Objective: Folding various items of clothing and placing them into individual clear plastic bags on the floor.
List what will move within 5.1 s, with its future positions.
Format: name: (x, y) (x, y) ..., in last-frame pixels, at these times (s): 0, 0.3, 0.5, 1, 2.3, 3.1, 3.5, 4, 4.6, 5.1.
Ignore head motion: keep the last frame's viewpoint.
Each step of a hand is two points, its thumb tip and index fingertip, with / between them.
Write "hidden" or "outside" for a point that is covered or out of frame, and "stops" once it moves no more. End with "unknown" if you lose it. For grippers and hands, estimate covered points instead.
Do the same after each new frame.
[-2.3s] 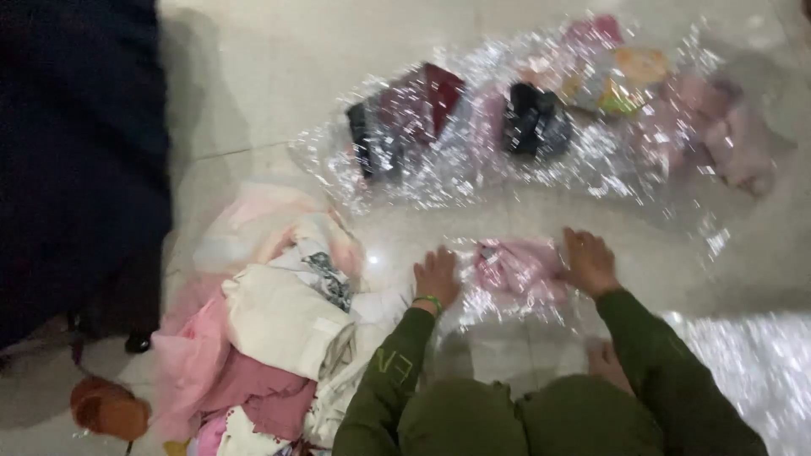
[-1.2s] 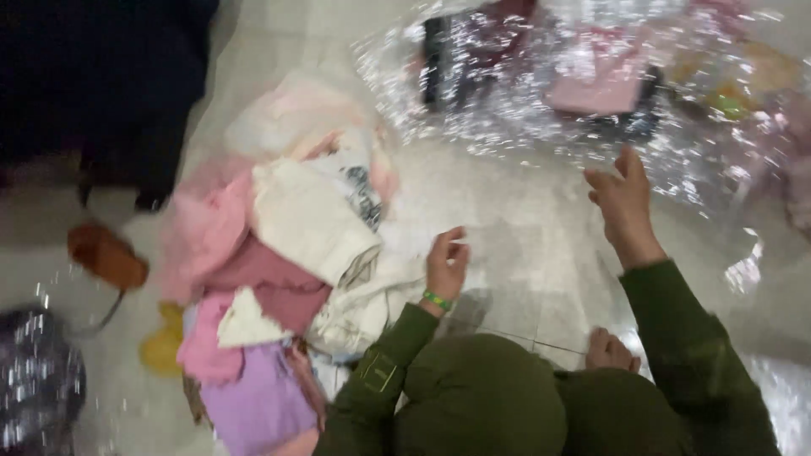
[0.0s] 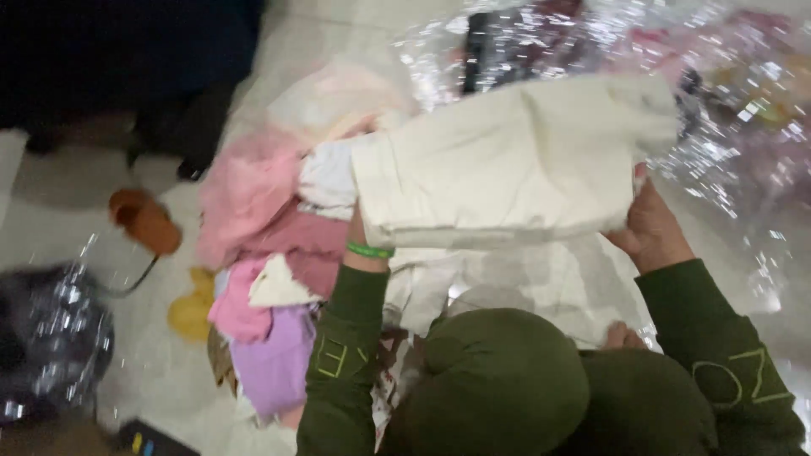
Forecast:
cream shorts: (507, 162) (622, 216) (600, 244) (580, 233) (536, 285) (590, 286) (604, 275) (582, 255) (566, 258) (577, 258)
left hand: (368, 171)/(377, 137) (515, 205)/(529, 181) (486, 221)/(499, 195) (523, 247)/(519, 230) (524, 283)/(543, 256) (560, 262)/(560, 247) (530, 259)/(541, 249) (518, 288)/(534, 278) (536, 256)/(517, 239) (535, 243)/(516, 234)
right hand: (628, 156)/(611, 142) (766, 214)/(745, 196) (719, 251)/(718, 226) (634, 269)/(665, 232) (554, 301)/(554, 290) (630, 309)/(673, 294) (679, 316)/(670, 287) (678, 271)/(682, 278) (601, 238)/(599, 225) (611, 266)/(632, 241)

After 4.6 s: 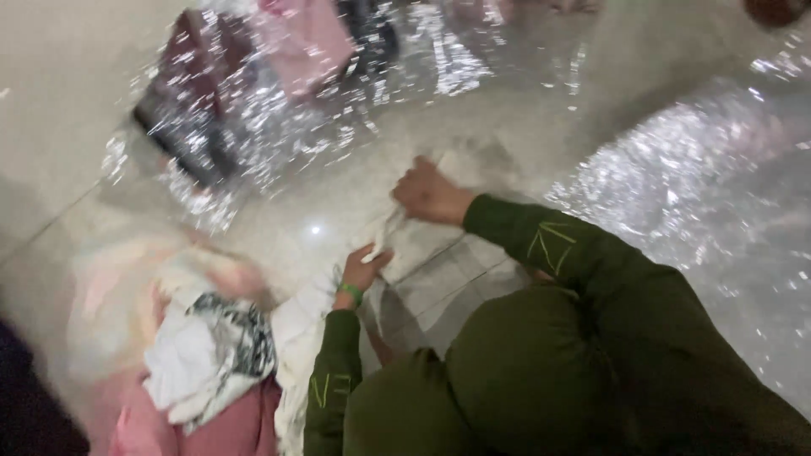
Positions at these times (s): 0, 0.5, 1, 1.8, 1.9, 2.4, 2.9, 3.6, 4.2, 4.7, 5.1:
cream shorts: (418, 228) (429, 216) (420, 214) (426, 204) stops
clear plastic bag: hidden hidden (670, 187) (660, 179) (645, 180) (467, 193) (449, 188) (430, 219) (411, 231) (435, 220) (432, 202)
left hand: (395, 253)/(376, 245) (384, 244)/(371, 244) (372, 246)/(361, 249) (378, 251)/(342, 236) (373, 249)/(332, 227) (395, 181)/(374, 181) (366, 216)/(374, 212) (314, 250)/(326, 245) (296, 268)/(262, 247) (363, 273)/(359, 246) (380, 259)/(372, 238)
right hand: (404, 216)/(397, 203) (445, 212)/(439, 179) (639, 174)/(634, 184) (630, 181)/(632, 178) (620, 178)/(629, 175) (459, 267)/(459, 263) (494, 256)/(471, 245) (515, 204)/(529, 174) (530, 157)/(516, 142) (524, 140)/(503, 155) (528, 140)/(502, 157)

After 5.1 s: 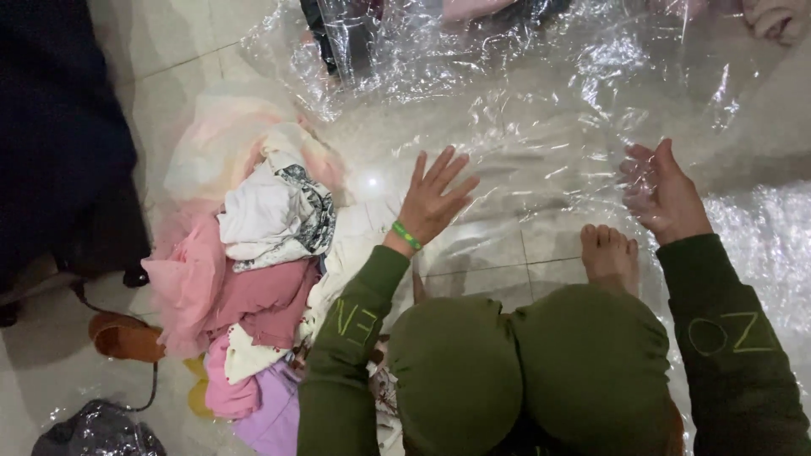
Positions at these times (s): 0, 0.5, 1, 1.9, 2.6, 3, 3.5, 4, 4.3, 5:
cream shorts: (520, 175) (520, 175) (506, 193) (723, 102) (628, 201) (536, 87) (532, 81) (558, 47) (578, 23) (526, 21)
clear plastic bag: (545, 165) (246, 201) (256, 183) (438, 82) (533, 102) (539, 10) outside (573, 21) (580, 31) (532, 26)
left hand: (470, 200)/(474, 175) (190, 180)/(171, 171) (231, 140)/(216, 131) (447, 13)/(442, 32) (512, 80)/(513, 47) (565, 159)/(593, 131) (424, 99)/(425, 56) (462, 156)/(479, 132) (479, 167)/(490, 152) (505, 167)/(495, 148)
right hand: (675, 138)/(633, 149) (530, 170)/(522, 125) (526, 196)/(513, 158) (743, 163)/(738, 105) (609, 170)/(604, 144) (538, 102)/(562, 80) (559, 86)/(567, 59) (600, 39)/(600, 44) (604, 2)/(596, 21) (533, 103)/(541, 72)

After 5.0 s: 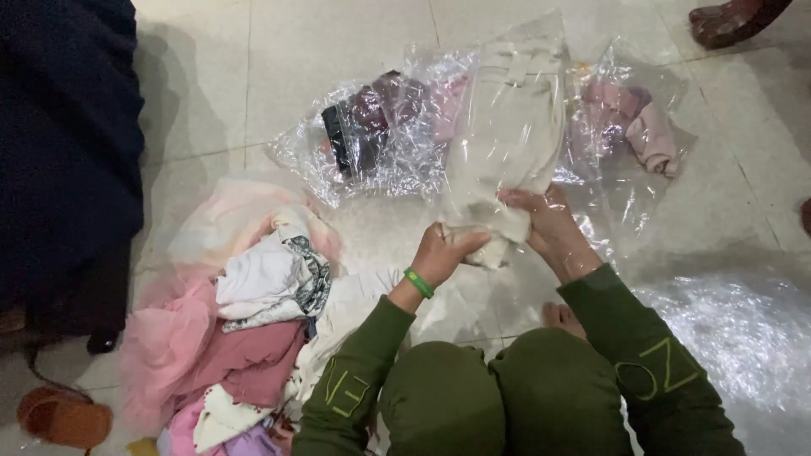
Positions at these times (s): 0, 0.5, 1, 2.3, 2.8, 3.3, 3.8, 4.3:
cream shorts: (507, 146) (510, 148) (483, 237) (510, 250) (510, 257) (459, 240) (482, 268) (476, 221)
clear plastic bag: (509, 152) (512, 173) (493, 256) (522, 256) (516, 256) (466, 228) (491, 258) (492, 220)
left hand: (491, 243)/(482, 231) (504, 243)/(485, 260) (434, 244)/(438, 243) (467, 317)/(472, 297) (475, 316)/(479, 289) (438, 284)/(415, 246) (405, 216)/(418, 218) (395, 188)/(408, 187)
right hand: (510, 203)/(515, 184) (502, 170)/(512, 165) (582, 246)/(567, 254) (558, 198)/(561, 201) (524, 191)/(525, 182) (504, 166)/(507, 160) (574, 178)/(567, 191) (594, 166)/(581, 170)

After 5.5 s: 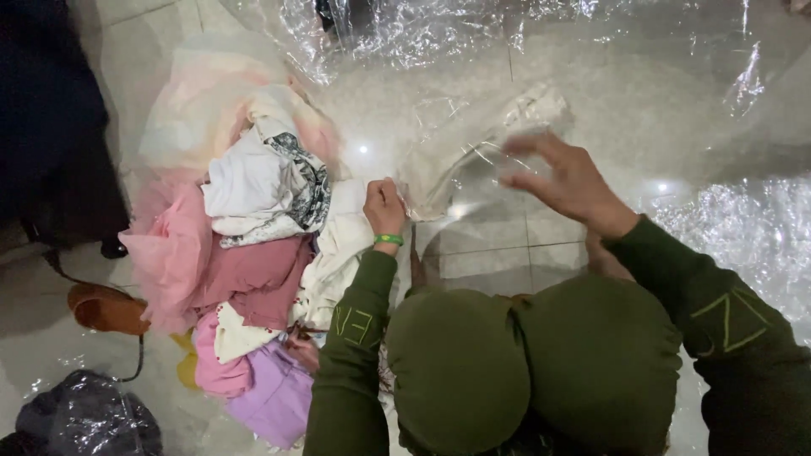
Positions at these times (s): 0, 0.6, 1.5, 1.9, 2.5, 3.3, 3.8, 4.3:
cream shorts: (479, 146) (507, 144) (516, 104) (516, 104) (548, 171) hidden hidden hidden
clear plastic bag: (482, 152) (507, 154) (508, 121) (508, 121) (543, 179) hidden hidden hidden
left hand: (384, 179)/(392, 190) (441, 185)/(446, 168) (455, 174)/(484, 149) (447, 179)/(483, 151) (474, 213)/(491, 194) (468, 228)/(472, 207) (389, 185)/(386, 186) (260, 198)/(245, 186)
right hand: (512, 175)/(518, 150) (570, 178)/(566, 192) (559, 165)/(558, 132) (565, 163)/(573, 130) (602, 177)/(601, 152) (638, 51)/(632, 62) (489, 136)/(476, 118) (433, 203)/(423, 192)

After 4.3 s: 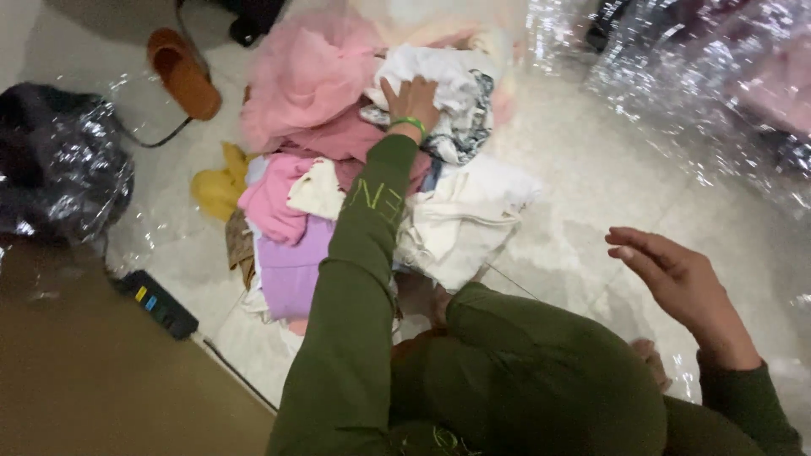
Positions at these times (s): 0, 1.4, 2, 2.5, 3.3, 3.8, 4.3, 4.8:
white shirt with checked bow: (422, 79) outside (710, 295) (665, 276) (675, 269) (699, 289) (688, 281) (670, 300)
left hand: (435, 108)/(433, 88) (754, 142)/(771, 142) (688, 145)/(718, 140) (581, 255)/(615, 227) (550, 241)/(554, 239) (604, 223)/(612, 215) (584, 247)/(639, 240) (654, 265)/(650, 276)
right hand: (620, 255)/(612, 237) outside outside (664, 307)/(669, 298) (670, 354)/(670, 340) (741, 344)/(748, 331) (665, 342)/(694, 314) (644, 315)/(673, 281)

